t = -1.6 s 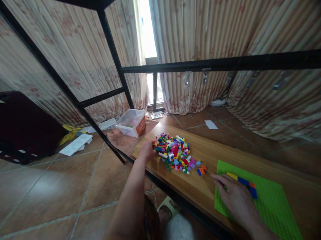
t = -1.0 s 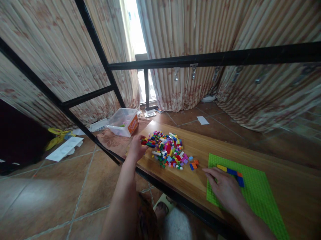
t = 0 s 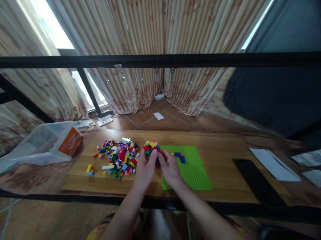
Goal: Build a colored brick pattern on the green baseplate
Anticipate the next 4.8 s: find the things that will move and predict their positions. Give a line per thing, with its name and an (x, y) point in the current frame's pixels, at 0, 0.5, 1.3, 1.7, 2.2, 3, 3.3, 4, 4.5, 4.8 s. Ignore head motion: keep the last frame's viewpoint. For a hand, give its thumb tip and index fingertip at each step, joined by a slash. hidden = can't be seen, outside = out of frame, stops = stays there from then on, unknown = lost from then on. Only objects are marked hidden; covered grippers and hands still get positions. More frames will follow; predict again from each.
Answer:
multicolored brick cluster: (151, 149) (157, 147) (166, 157) (165, 157) (164, 158) (167, 160) (165, 158) (160, 160) (143, 158) (127, 155)
light blue and red brick piece: hidden hidden hidden hidden hidden hidden hidden hidden (157, 157) (147, 149)
left hand: (154, 150)/(153, 148) (159, 145)/(161, 151) (166, 148)/(168, 156) (161, 146)/(165, 156) (161, 146)/(165, 159) (163, 150)/(167, 161) (160, 148)/(164, 159) (157, 150)/(159, 161) (137, 144)/(143, 154) (118, 143)/(124, 150)
right hand: (158, 153)/(154, 152) (165, 150)/(159, 153) (169, 145)/(169, 152) (171, 147)/(168, 152) (168, 147)/(166, 154) (169, 147)/(167, 152) (168, 148)/(162, 152) (162, 151)/(161, 159) (155, 150)/(153, 155) (147, 149)/(146, 151)

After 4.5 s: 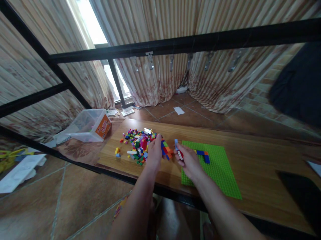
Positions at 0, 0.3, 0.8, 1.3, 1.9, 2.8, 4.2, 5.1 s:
multicolored brick cluster: (165, 149) (149, 143) (152, 144) (160, 147) (162, 150) hidden (172, 152) (172, 151)
light blue and red brick piece: (179, 150) (168, 141) hidden hidden hidden hidden hidden hidden
left hand: (160, 134)/(164, 145) (142, 131)/(147, 139) (147, 136)/(150, 142) (156, 137)/(157, 144) (155, 138)/(160, 147) (167, 143)/(171, 151) (160, 140)/(169, 148) (167, 147)/(170, 154)
right hand: (177, 143)/(175, 148) (168, 141)/(167, 143) (159, 139)/(156, 138) (163, 142)/(159, 140) (164, 146)/(162, 145) (172, 140)/(168, 147) (174, 140)/(171, 144) (174, 141)/(172, 144)

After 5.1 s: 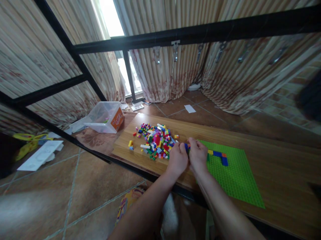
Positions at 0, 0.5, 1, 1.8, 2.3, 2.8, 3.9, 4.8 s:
left hand: (182, 144)/(185, 151) (164, 135)/(165, 139) (168, 135)/(166, 140) (146, 135)/(149, 130) (150, 141)/(149, 137) (162, 132)/(162, 128) (206, 168)/(204, 164) (203, 165)/(206, 155)
right hand: (191, 138)/(187, 142) (182, 136)/(182, 139) (178, 139)/(173, 137) (185, 141)/(180, 139) (189, 143)/(186, 142) (233, 137)/(232, 134) (211, 165)/(206, 162) (213, 163)/(209, 160)

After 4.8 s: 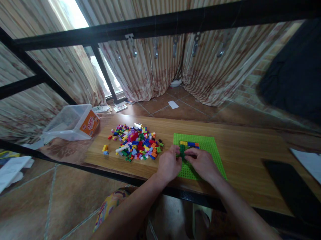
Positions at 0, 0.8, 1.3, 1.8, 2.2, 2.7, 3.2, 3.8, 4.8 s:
left hand: (178, 159)/(180, 149) (180, 159)/(180, 148) (181, 157)/(184, 159) (181, 159)/(184, 157) (174, 152)/(179, 149) (178, 155)/(180, 157) (179, 156)/(182, 156) (181, 158)/(182, 157) (145, 145)/(148, 140)
right hand: (186, 156)/(183, 154) (185, 153)/(181, 155) (185, 153)/(181, 157) (187, 153)/(182, 155) (190, 151)/(185, 151) (189, 154)/(182, 155) (187, 154)/(181, 155) (187, 155)/(180, 155) (188, 147)/(184, 146)

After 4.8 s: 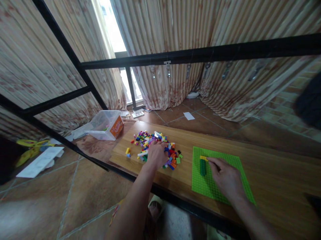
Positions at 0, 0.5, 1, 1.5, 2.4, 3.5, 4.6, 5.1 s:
blue brick: hidden hidden (204, 162) (215, 173) (206, 173) (207, 174) hidden hidden
left hand: (165, 153)/(168, 149) (162, 144)/(163, 141) (206, 158)/(208, 161) (198, 155)/(200, 156) (205, 170)/(197, 159) (204, 171)/(197, 159) (231, 203)/(218, 177) unknown
right hand: (211, 162)/(205, 160) (220, 159)/(214, 157) (216, 169)/(211, 159) (221, 175)/(216, 172) (212, 176)/(207, 173) (212, 176)/(207, 174) (235, 163)/(232, 163) (190, 165)/(185, 165)

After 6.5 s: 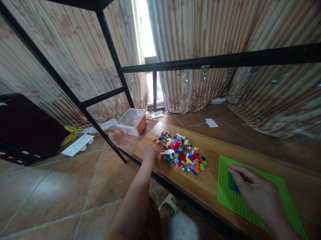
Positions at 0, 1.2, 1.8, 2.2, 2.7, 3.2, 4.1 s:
yellow brick: hidden (268, 213) (253, 193) (254, 193) (258, 193) stops
left hand: (154, 147)/(153, 147) (245, 199)/(251, 196) (240, 185)/(246, 184) (243, 189)/(248, 187) (246, 198)/(251, 192) (247, 200)/(250, 193) (231, 184)/(240, 173)
right hand: (232, 172)/(229, 170) (271, 215)/(261, 211) (258, 197)/(251, 191) (257, 197)/(249, 191) (261, 194)/(252, 190) (258, 194)/(252, 194) (283, 191)/(270, 186)

